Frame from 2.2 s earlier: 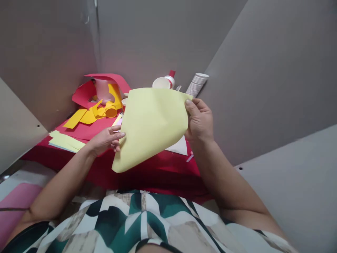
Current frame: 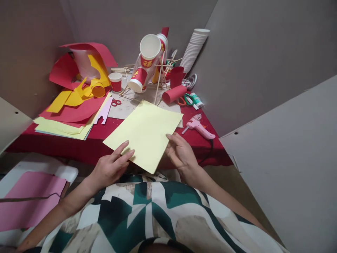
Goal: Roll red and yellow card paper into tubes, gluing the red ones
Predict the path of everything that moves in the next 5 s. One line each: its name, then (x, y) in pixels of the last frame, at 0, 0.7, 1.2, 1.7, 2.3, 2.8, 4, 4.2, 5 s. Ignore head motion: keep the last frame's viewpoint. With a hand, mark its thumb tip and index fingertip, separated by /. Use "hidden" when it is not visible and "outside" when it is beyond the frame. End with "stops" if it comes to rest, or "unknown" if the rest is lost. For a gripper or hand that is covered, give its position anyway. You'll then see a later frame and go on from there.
pale yellow card sheet: (145, 134) (132, 128) (133, 129) (134, 125) (137, 126) (138, 123) (140, 122) (139, 124) (189, 121)
left hand: (124, 162)/(132, 153) (103, 152)/(106, 148) (103, 145)/(105, 142) (104, 132)/(97, 141) (106, 127)/(102, 116) (121, 124)/(119, 105) (137, 127)/(137, 109) (137, 127)/(137, 104) (156, 128)/(173, 131)
right hand: (164, 135)/(168, 134) (179, 132)/(175, 116) (168, 132)/(166, 131) (163, 120)/(166, 127) (168, 121)/(170, 111) (168, 122)/(167, 115) (172, 122)/(174, 113) (172, 126)/(178, 112) unknown

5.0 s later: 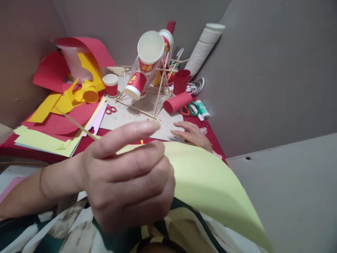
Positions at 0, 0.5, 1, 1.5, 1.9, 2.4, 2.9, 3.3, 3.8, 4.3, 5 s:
pale yellow card sheet: (195, 176) (135, 149) (123, 148) (122, 148) (121, 140) (121, 138) (124, 135) (124, 135) (126, 136) stops
left hand: (148, 177)/(171, 184) (101, 158)/(108, 160) (104, 163)/(104, 159) (104, 164)/(106, 159) (104, 169)/(107, 168) (103, 154)/(101, 156) (105, 147)/(101, 141) (107, 146)/(100, 129) (106, 146)/(104, 135) (134, 167)/(137, 147) (132, 171)/(135, 152)

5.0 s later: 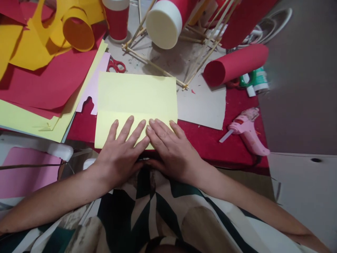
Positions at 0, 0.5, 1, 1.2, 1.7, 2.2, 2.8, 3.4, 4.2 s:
pale yellow card sheet: (137, 111) (137, 114) (140, 119) (141, 115) (141, 112) (144, 114) (144, 114) (152, 128) (160, 151)
left hand: (143, 159)/(148, 136) (98, 145)/(110, 126) (97, 143)/(109, 134) (104, 124)/(103, 123) (113, 107)/(97, 80) (115, 104)/(107, 86) (121, 98)/(112, 100) (117, 114)/(105, 119) (116, 136)/(112, 121)
right hand: (145, 157)/(144, 130) (164, 152)/(161, 126) (178, 133)/(172, 129) (175, 126)/(178, 107) (177, 116)/(186, 93) (175, 120)/(177, 103) (179, 118)/(179, 101) (190, 120)/(191, 92) (213, 145)/(210, 113)

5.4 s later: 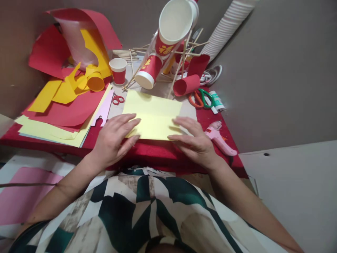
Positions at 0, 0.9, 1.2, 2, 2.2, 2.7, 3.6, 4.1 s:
pale yellow card sheet: (151, 117) (150, 123) (143, 126) (145, 130) (149, 128) (145, 124) stops
left hand: (136, 137)/(142, 122) (143, 160)/(145, 139) (132, 159)/(136, 141) (133, 155)/(141, 147) (138, 153)/(144, 143) (152, 164)/(156, 144) (144, 159)/(149, 142) (118, 154)/(120, 131)
right hand: (173, 140)/(166, 139) (149, 161)/(147, 140) (157, 161)/(155, 142) (175, 151)/(179, 132) (174, 142)/(178, 126) (170, 138)/(171, 124) (150, 166)/(153, 141) (164, 164)/(165, 142)

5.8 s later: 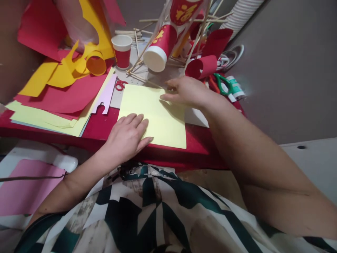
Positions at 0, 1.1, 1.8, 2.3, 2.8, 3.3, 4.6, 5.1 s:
pale yellow card sheet: (154, 116) (152, 123) (156, 120) (153, 141) (152, 142) (153, 124) (153, 121) (152, 125)
left hand: (150, 137)/(147, 122) (145, 141)/(144, 125) (132, 142)/(136, 132) (119, 149)/(129, 133) (120, 143)/(130, 139) (117, 136)/(119, 122) (133, 144)/(137, 122) (162, 163)/(171, 138)

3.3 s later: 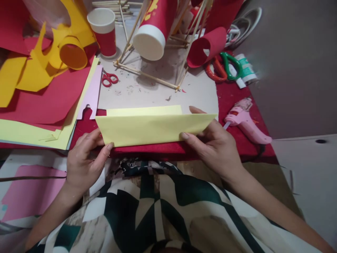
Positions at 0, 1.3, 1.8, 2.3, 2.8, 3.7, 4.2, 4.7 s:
pale yellow card sheet: (149, 128) (148, 125) (148, 127) (148, 126) (149, 128) (147, 140) (155, 150) (136, 127)
left hand: (109, 145)/(108, 130) (128, 153)/(129, 131) (162, 168)/(170, 141) (160, 167)/(166, 142) (124, 162)/(117, 134) (121, 143)/(110, 121) (113, 143)/(102, 120) (33, 109)/(109, 94)
right hand: (181, 134)/(186, 108) (175, 127)/(188, 96) (175, 125)/(184, 95) (160, 159)/(160, 130) (159, 156)/(156, 133) (153, 141)/(152, 116) (163, 141)/(172, 140) (189, 151)/(188, 173)

